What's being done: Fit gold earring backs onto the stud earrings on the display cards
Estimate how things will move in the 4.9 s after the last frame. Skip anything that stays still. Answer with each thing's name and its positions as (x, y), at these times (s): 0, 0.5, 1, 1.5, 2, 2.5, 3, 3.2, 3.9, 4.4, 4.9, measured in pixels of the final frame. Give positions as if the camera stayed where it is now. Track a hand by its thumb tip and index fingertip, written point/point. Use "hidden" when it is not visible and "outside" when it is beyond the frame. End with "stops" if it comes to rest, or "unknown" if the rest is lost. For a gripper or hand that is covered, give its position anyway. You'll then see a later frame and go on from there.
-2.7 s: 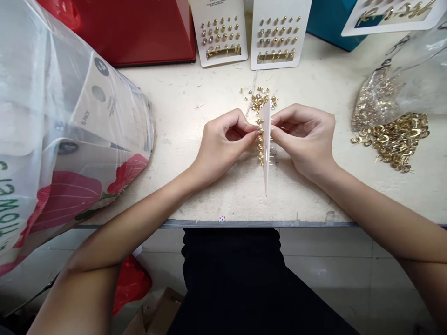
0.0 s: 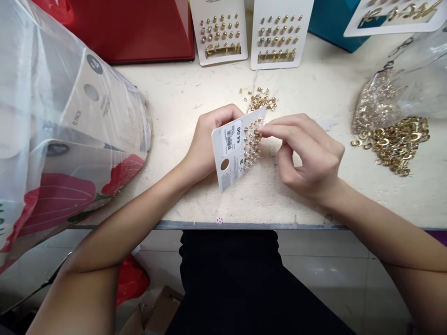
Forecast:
white display card of gold earrings: (238, 147) (240, 148) (242, 152) (240, 154) (243, 156) (238, 151) (241, 155) (243, 157) (248, 161) (246, 158) (242, 152)
left hand: (265, 139)/(244, 136) (271, 133)/(256, 137) (273, 139)/(259, 140) (275, 141)/(258, 143) (275, 146)/(255, 146) (272, 135)/(245, 141) (267, 156)/(243, 146) (274, 144)/(249, 145) (278, 146)/(248, 151) (271, 137)/(242, 146) (259, 142)/(243, 142)
right hand: (284, 141)/(252, 136) (263, 142)/(257, 117) (263, 143)/(247, 123) (263, 142)/(243, 119) (262, 145)/(248, 113) (273, 133)/(264, 136) (271, 138)/(258, 148) (272, 138)/(260, 147) (266, 144)/(275, 150) (267, 143)/(268, 149) (328, 108)/(321, 113)

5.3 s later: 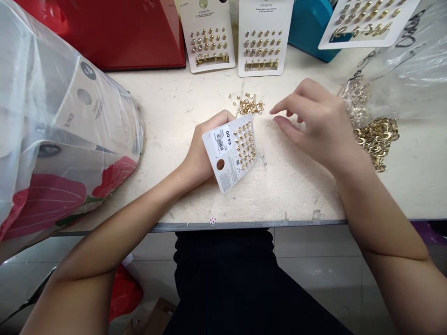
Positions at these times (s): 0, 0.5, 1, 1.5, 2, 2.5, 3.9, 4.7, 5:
white display card of gold earrings: (231, 152) (232, 153) (232, 154) (237, 158) (253, 158) (240, 161) (229, 147) (294, 65) (319, 58)
left hand: (246, 137)/(228, 142) (252, 133)/(231, 142) (256, 131)/(233, 142) (268, 137)/(234, 148) (255, 144)/(237, 152) (271, 149)/(238, 150) (246, 119)/(233, 129) (210, 101)/(207, 104) (165, 91)/(164, 92)
right hand: (284, 115)/(277, 119) (265, 125)/(267, 130) (254, 132)/(259, 135) (261, 134)/(257, 142) (266, 136)/(256, 145) (265, 134)/(259, 142) (249, 167)/(244, 113) (291, 105)/(294, 50) (303, 96)/(330, 24)

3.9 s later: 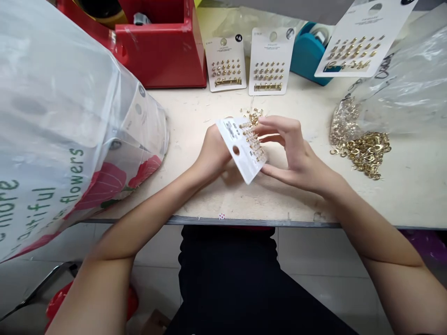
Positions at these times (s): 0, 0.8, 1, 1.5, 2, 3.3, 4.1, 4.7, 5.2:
white display card of gold earrings: (242, 149) (292, 89) (310, 85) (232, 73) (225, 67) (230, 65) stops
white display card of gold earrings: hidden hidden hidden hidden hidden hidden (315, 95) (439, 66) hidden
left hand: (255, 128)/(244, 136) (227, 114)/(225, 116) (204, 107)/(205, 108) unknown
right hand: (257, 167)/(256, 123) (291, 119)/(294, 78) (301, 112)/(321, 60) (238, 95)/(234, 58) (231, 88)/(239, 58) (328, 92)/(314, 91) (308, 117)/(269, 117) unknown

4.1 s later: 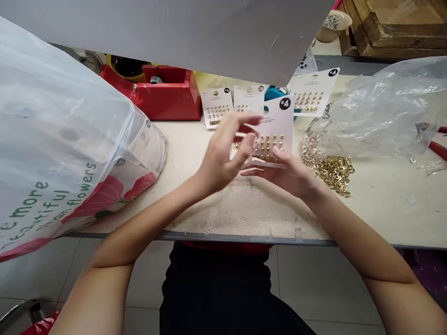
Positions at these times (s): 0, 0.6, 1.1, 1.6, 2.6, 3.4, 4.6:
white display card of gold earrings: (271, 130) (332, 117) (432, 95) (389, 90) (281, 140) (209, 107) (192, 113)
left hand: (250, 134)/(259, 124) (261, 161)/(269, 156) (308, 164)/(311, 164) (291, 152)/(293, 157) (244, 154)/(245, 155) (231, 136)/(216, 136) (219, 148)/(213, 145)

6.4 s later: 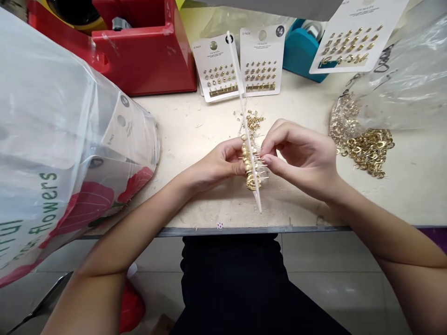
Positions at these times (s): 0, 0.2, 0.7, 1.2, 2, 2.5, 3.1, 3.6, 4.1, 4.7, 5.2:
white display card of gold earrings: (246, 130) (252, 119) (278, 113) (265, 115) (261, 121) (268, 119) (280, 120) (242, 166) (234, 168) (237, 168) (235, 165)
left hand: (258, 163)/(247, 165) (260, 162)/(251, 165) (254, 166)/(252, 164) (253, 157)/(254, 157) (257, 167)/(254, 161) (259, 173)/(256, 158) (254, 152)/(246, 143) (250, 139)/(232, 140) (249, 148)/(243, 140) (264, 151)/(245, 139) (257, 166)/(247, 134)
right hand: (257, 159)/(262, 162) (257, 161)/(262, 163) (254, 165)/(266, 159) (251, 160)/(256, 158) (248, 162)/(254, 161) (248, 173)/(253, 157) (274, 148)/(269, 128) (254, 167)/(241, 160) (261, 145)/(255, 138) (255, 145)/(253, 143) (257, 144)/(254, 146)

